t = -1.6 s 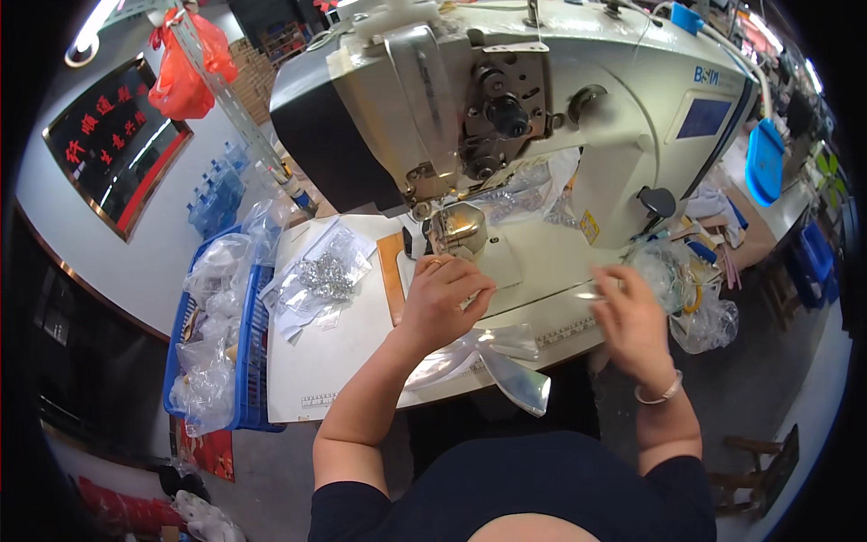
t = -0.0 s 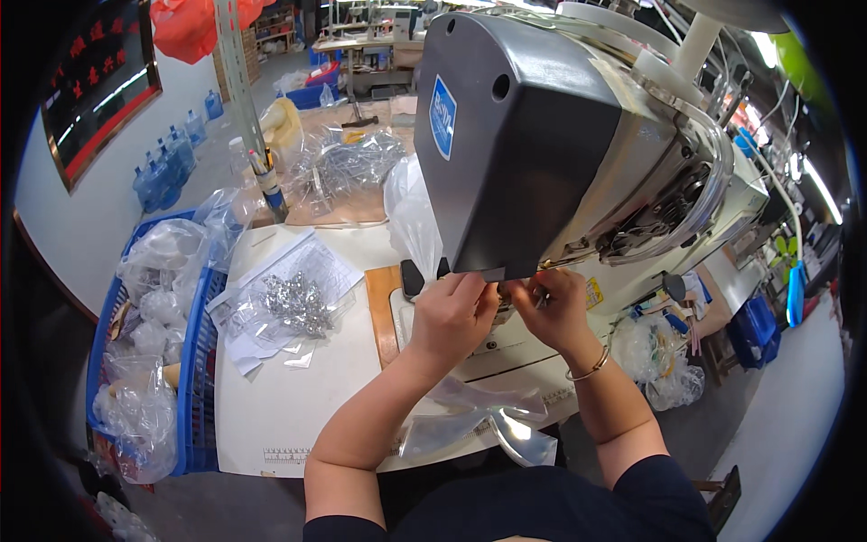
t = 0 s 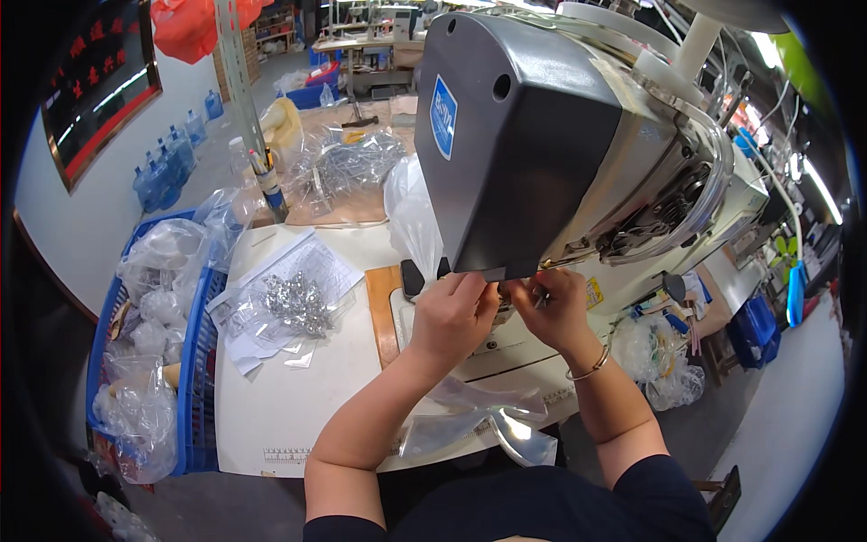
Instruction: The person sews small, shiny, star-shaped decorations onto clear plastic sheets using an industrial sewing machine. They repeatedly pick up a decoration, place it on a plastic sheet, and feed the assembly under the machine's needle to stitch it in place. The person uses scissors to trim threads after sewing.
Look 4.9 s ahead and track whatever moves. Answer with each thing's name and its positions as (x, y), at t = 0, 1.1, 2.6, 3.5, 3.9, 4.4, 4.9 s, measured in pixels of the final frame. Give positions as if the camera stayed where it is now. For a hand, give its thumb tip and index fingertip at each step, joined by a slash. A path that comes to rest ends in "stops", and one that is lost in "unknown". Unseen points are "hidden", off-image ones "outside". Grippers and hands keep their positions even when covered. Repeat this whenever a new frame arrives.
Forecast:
blue-green thread snips: (539, 294) (550, 299) (563, 343) (581, 350) stops
silver rhinestone decoration: (572, 277) (572, 277) (572, 277) (576, 284) (517, 392) (559, 413) (566, 379)
left hand: (491, 288)/(481, 290) (492, 287)/(483, 291) (480, 340)/(494, 321) (482, 338)/(457, 264) (505, 415)/(498, 387) (511, 413)/(537, 408) (480, 410)/(484, 389)
right hand: (511, 284)/(517, 278) (520, 284)/(527, 284) (545, 342)/(547, 332) (580, 294)/(579, 280) (530, 384)/(516, 371) (579, 370)/(530, 385) (571, 370)/(564, 355)

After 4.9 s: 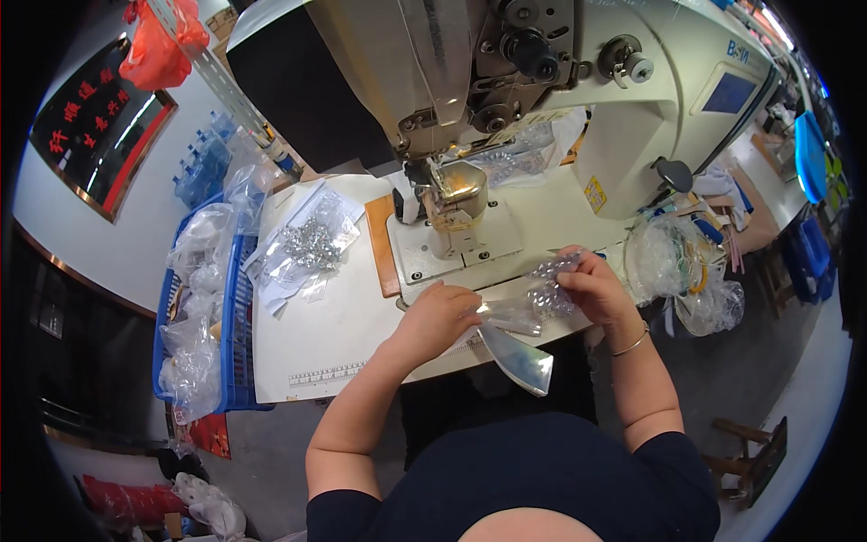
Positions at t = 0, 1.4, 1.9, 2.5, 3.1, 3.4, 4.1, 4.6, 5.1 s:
silver rhinestone decoration: (550, 285) (539, 320) (528, 343) (550, 309) (545, 329) (547, 354) (564, 251) (465, 297) (466, 307)
clear plastic sheet: hidden (484, 305) (500, 310) (501, 301) (374, 447) (444, 358) (482, 344) (492, 295) (494, 298)
stack of shiny bow-shaped plastic pieces: (488, 329) (477, 332) (466, 342) stops
left hand: (474, 324)/(477, 302) (464, 328)/(457, 309) (499, 320)/(496, 292) (488, 306)/(479, 304) (295, 426)/(297, 419) (407, 330)/(408, 336) (434, 313)/(454, 294) (453, 317)/(452, 313) (450, 307)/(449, 303)
right hand: (563, 276)/(556, 260) (519, 296)/(512, 277) (516, 311)/(510, 286) (519, 293)/(517, 270) (508, 327)/(486, 301) (501, 346)/(485, 312) (544, 241)/(527, 219) (486, 289)/(478, 273) (481, 293)/(473, 282)

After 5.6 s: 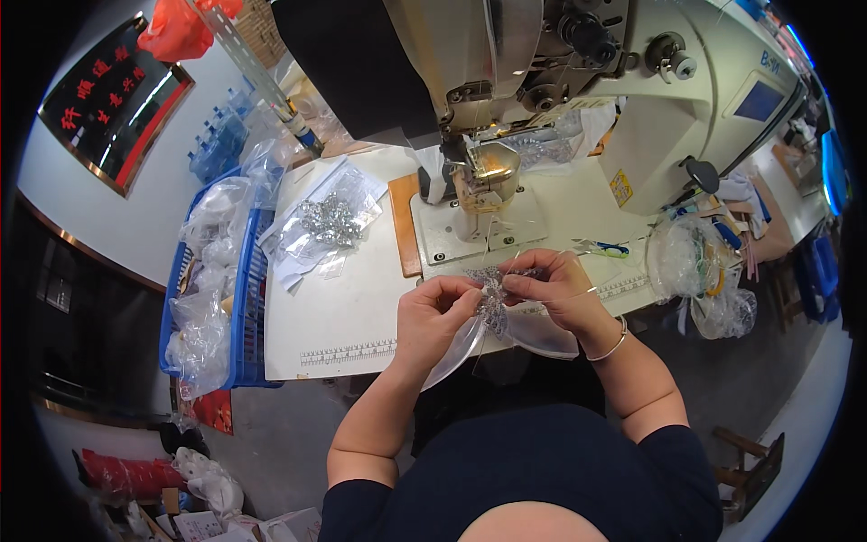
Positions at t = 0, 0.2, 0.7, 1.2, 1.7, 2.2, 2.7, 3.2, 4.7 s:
silver rhinestone decoration: (494, 295) (494, 295) (492, 296) (492, 297) (494, 295) (501, 280) (511, 270) (504, 248) (464, 275)
clear plastic sheet: (526, 285) (525, 284) (521, 281) (522, 281) (520, 281) (512, 277) (508, 260) (508, 244) (475, 279)
left hand: (476, 292)/(476, 287) (475, 291)/(475, 289) (478, 295)/(472, 292) (478, 297)/(473, 291) (479, 299)/(475, 294) (482, 290)/(476, 288) (485, 299)/(474, 268) (507, 302)/(489, 258) (453, 281)/(451, 276)
right hand: (508, 281)/(501, 271) (507, 282)/(500, 273) (508, 285)/(499, 277) (509, 286)/(501, 274) (512, 285)/(502, 270) (501, 298)/(503, 256) (512, 279)/(523, 240) (504, 258)/(517, 219) (490, 281)/(500, 276)

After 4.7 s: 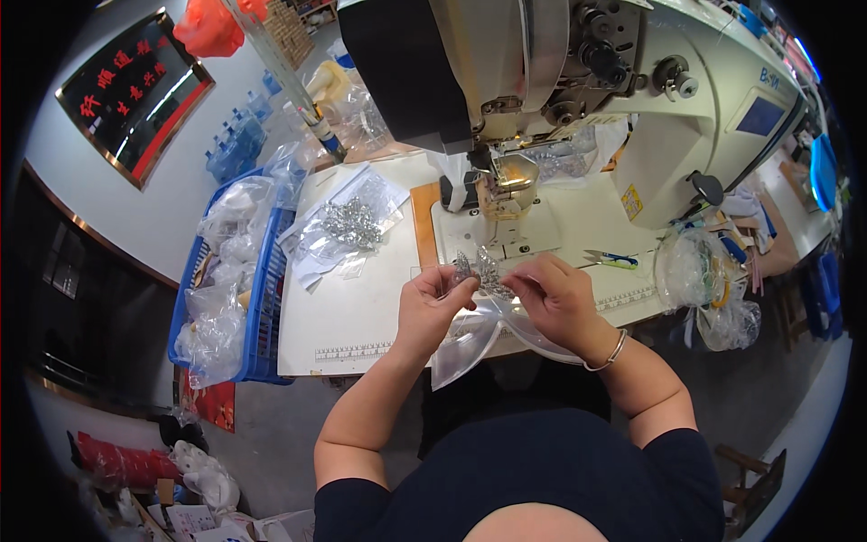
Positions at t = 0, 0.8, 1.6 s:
left hand: (472, 283)/(470, 278) (479, 292)/(479, 287) (483, 303)/(481, 291)

